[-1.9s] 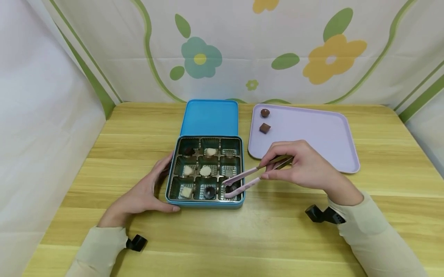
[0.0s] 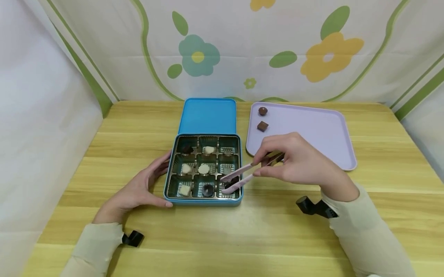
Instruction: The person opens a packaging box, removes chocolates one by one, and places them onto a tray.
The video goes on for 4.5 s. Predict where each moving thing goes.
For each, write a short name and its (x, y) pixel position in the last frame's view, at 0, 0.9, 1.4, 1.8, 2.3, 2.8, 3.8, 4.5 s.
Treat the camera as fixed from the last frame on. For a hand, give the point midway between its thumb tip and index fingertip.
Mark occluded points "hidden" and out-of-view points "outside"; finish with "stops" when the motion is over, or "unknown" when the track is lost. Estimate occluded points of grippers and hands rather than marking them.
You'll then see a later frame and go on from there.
pink-tipped metal tongs: (253, 170) (255, 163) (274, 157) (289, 153) (296, 145) (296, 142) (297, 142) (255, 136)
dark domed chocolate: (232, 183) (229, 181) (238, 170) (251, 161) (262, 149) (263, 147) (260, 146) (259, 146)
right hand: (255, 172) (259, 162) (283, 152) (299, 150) (304, 143) (304, 140) (304, 139) (262, 135)

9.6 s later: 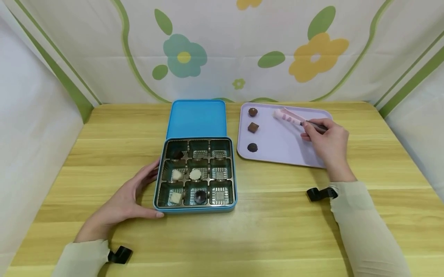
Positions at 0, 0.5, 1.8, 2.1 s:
pink-tipped metal tongs: (302, 122) (303, 123) (311, 116) (283, 124)
right hand: (308, 121) (309, 122) (318, 117) (291, 125)

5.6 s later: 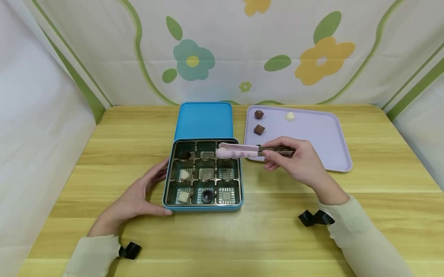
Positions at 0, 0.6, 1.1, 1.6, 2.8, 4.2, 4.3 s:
pink-tipped metal tongs: (257, 151) (300, 147) (325, 145) (327, 143) (324, 140) (329, 141) (329, 141)
white round flat chocolate: (221, 152) (267, 139) (293, 135) (291, 132) (293, 130) (296, 134) (296, 134)
right hand: (264, 153) (308, 149) (334, 146) (333, 142) (331, 140) (337, 140) (339, 141)

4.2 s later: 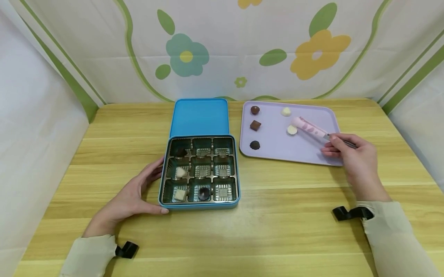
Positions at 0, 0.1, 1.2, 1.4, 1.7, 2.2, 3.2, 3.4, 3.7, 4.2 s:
pink-tipped metal tongs: (325, 135) (325, 135) (317, 136) (320, 135) (323, 134) (328, 133) (248, 161) (239, 170) (233, 173) (218, 177)
right hand: (333, 135) (335, 135) (326, 138) (330, 136) (332, 135) (335, 134) (257, 161) (246, 172) (238, 175) (219, 179)

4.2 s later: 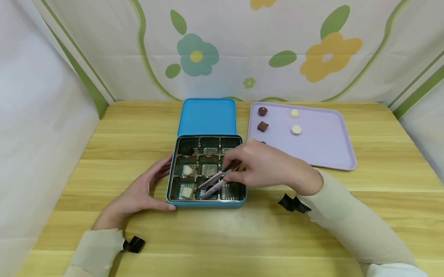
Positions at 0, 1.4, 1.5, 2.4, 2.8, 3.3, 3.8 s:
pink-tipped metal tongs: (225, 176) (301, 155) (314, 153) (336, 152) (337, 153) (333, 154) (334, 147)
dark round ridged chocolate: (209, 191) (267, 158) (279, 154) (301, 148) (301, 149) stops
right hand: (225, 178) (313, 156) (325, 155) (345, 153) (347, 154) (345, 155) (343, 149)

